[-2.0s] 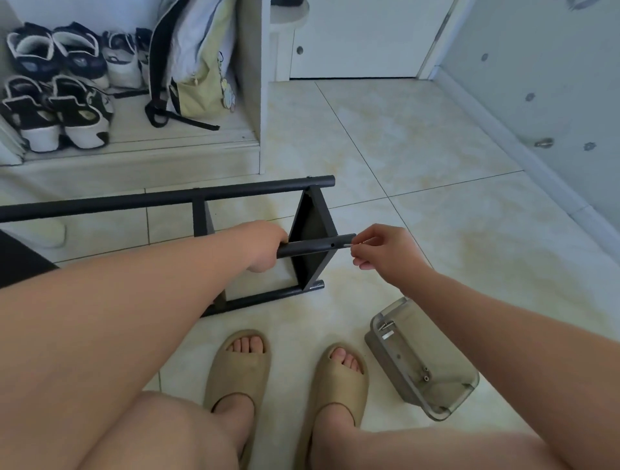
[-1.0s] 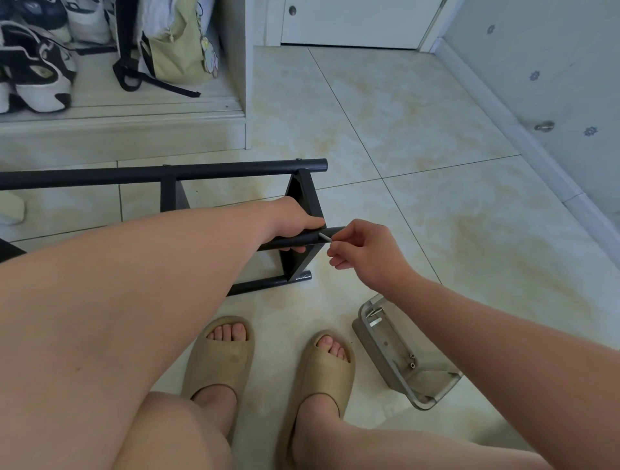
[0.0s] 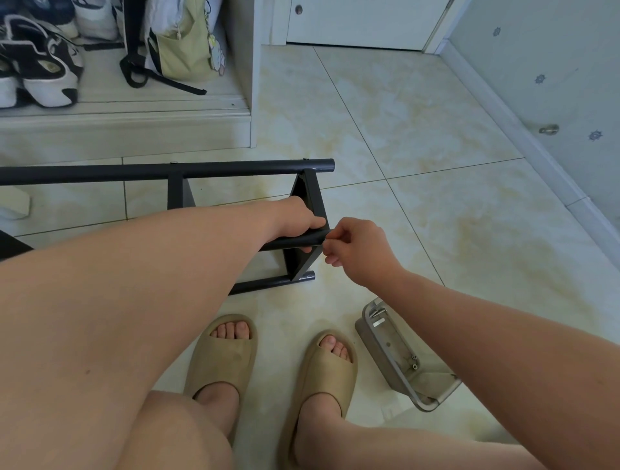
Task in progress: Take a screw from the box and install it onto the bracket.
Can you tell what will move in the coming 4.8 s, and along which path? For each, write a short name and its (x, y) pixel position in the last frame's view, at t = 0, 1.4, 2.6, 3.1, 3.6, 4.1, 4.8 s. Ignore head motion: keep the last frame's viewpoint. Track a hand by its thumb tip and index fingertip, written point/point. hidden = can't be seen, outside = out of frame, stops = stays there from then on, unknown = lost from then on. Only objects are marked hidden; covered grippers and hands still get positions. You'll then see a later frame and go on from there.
translucent gray plastic box: (406, 356) (406, 356) (406, 356) (406, 356) (406, 356) (419, 339) (418, 343)
left hand: (320, 221)/(313, 239) (322, 223)/(315, 239) (322, 222)/(317, 236) (388, 231)/(383, 233) (382, 303)/(372, 289) (374, 313)/(370, 311) (383, 265)/(382, 290)
right hand: (333, 244)/(331, 247) (331, 242)/(334, 244) (325, 240)/(343, 245) (403, 299)/(405, 280) (435, 366)/(419, 362) (420, 353)/(414, 356) (423, 285)/(422, 281)

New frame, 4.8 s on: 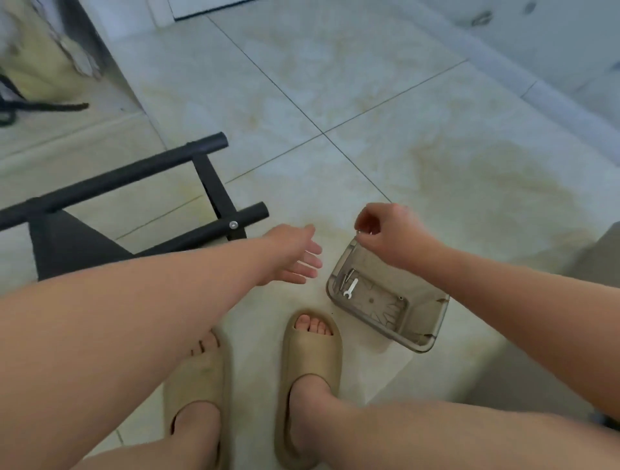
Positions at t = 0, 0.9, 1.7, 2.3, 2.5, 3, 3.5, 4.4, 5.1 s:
black metal shelf rack: (73, 247) (22, 241) (33, 282) (10, 414) outside outside outside outside outside
left hand: (312, 228)/(319, 255) (154, 212)/(174, 205) (204, 274)/(195, 299) (207, 406)/(201, 422) (218, 456)/(199, 469) outside outside outside outside
right hand: (361, 235)/(357, 232) (230, 220)/(244, 204) (237, 313)/(268, 306) (221, 458)/(249, 454) outside outside outside/(240, 417) outside/(233, 383) outside/(232, 384)

